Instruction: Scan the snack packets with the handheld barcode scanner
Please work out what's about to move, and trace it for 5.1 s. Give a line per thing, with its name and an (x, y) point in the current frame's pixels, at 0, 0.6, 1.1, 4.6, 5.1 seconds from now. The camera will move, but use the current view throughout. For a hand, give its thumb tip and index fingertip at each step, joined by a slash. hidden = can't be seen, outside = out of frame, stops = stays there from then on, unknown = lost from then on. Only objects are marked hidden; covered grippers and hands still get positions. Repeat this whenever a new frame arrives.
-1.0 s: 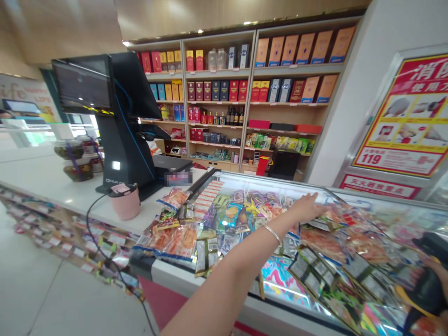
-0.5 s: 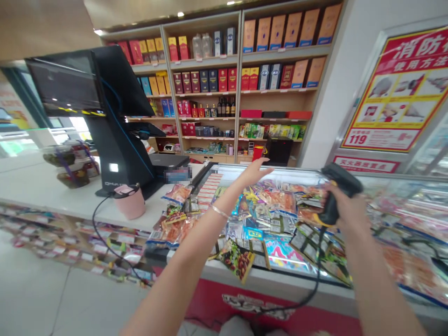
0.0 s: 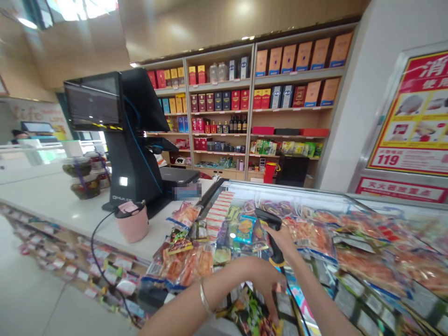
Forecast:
black handheld barcode scanner: (271, 229) (278, 222) hidden (293, 221) (283, 225)
dark green snack packet: (266, 277) (254, 251) (231, 207) hidden hidden
orange snack packet with blue edges: (185, 215) (185, 215) (185, 215) (185, 213) (226, 215)
left hand: (274, 320)/(278, 295) (254, 245)/(248, 240) (240, 213)/(228, 202) (191, 209)/(178, 206) (229, 213)/(224, 213)

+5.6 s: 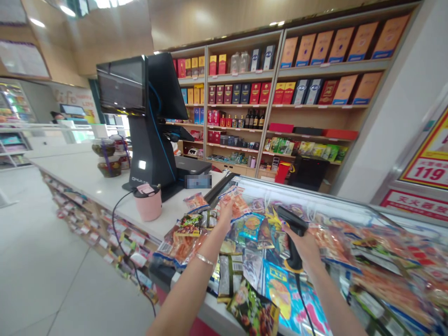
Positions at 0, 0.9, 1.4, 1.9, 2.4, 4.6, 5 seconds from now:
black handheld barcode scanner: (293, 229) (280, 228) (280, 229) (294, 228) (292, 227) outside (303, 223)
orange snack packet with blue edges: (234, 204) (234, 205) (235, 205) (244, 209) (246, 211) hidden hidden
left hand: (234, 197)/(230, 196) (237, 200)/(232, 196) (237, 199)/(232, 196) (250, 205)/(244, 201) (252, 207)/(247, 202) (314, 188)/(306, 179) (237, 197)/(236, 191)
right hand: (281, 225)/(286, 235) (275, 233)/(281, 234) (275, 232)/(280, 235) (283, 227)/(286, 238) (284, 228)/(288, 233) (436, 238)/outside (290, 219)/(296, 230)

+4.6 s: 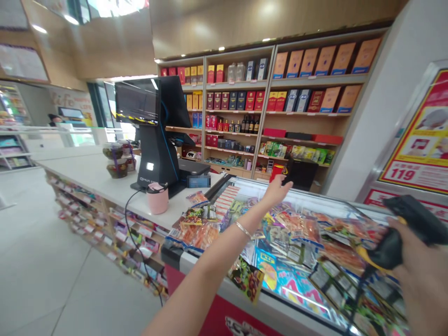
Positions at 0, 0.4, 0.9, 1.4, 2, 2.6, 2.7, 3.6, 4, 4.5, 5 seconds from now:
black handheld barcode scanner: (406, 227) (284, 210) (269, 219) stops
dark green snack packet: (209, 212) (209, 212) (209, 212) (211, 213) (227, 217) (227, 216) (230, 214) (232, 204) (233, 199) stops
left hand: (291, 183)/(287, 177) (234, 193)/(232, 188) (225, 208)/(221, 200) (225, 206)/(224, 200) (231, 211)/(225, 206) (232, 210)/(223, 209) (234, 211)/(226, 208) unknown
right hand: (364, 214)/(381, 219) (274, 208)/(279, 216) (260, 219)/(265, 226) stops

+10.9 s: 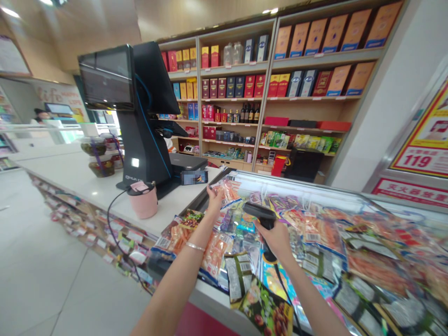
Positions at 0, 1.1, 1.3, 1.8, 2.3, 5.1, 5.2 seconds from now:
black handheld barcode scanner: (262, 218) (257, 220) (258, 219) (257, 220) (257, 220) (269, 211) (263, 217)
orange snack packet with blue edges: (227, 191) (228, 194) (228, 194) (227, 196) (226, 187) (342, 252) (342, 252)
right hand: (255, 219)/(260, 230) (255, 225)/(260, 225) (256, 223)/(261, 222) (257, 225)/(262, 225) (260, 227)/(268, 216) (259, 211)/(265, 218) (256, 217)/(262, 225)

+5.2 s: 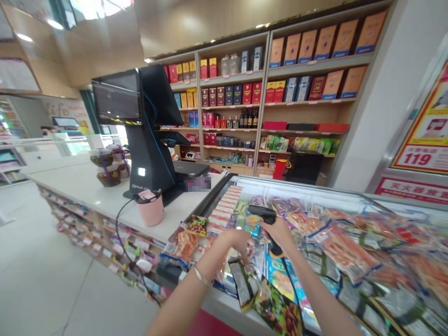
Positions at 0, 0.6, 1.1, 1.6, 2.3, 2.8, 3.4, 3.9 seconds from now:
black handheld barcode scanner: (266, 219) (272, 219) (272, 217) (271, 216) (269, 217) (301, 217) outside outside
dark green snack packet: (244, 280) (249, 247) (236, 206) (238, 202) (240, 204) (240, 193) (424, 256) (424, 256)
left hand: (249, 269)/(250, 254) (249, 240)/(246, 232) (242, 206)/(232, 206) (236, 205)/(229, 207) (233, 203)/(228, 205) (233, 197)/(235, 199) (345, 208)/(341, 210) (334, 218)/(335, 221)
right hand: (259, 220)/(265, 228) (267, 221)/(270, 231) (266, 220)/(269, 229) (265, 219)/(268, 228) (264, 221)/(268, 231) (291, 216)/(296, 224) outside outside

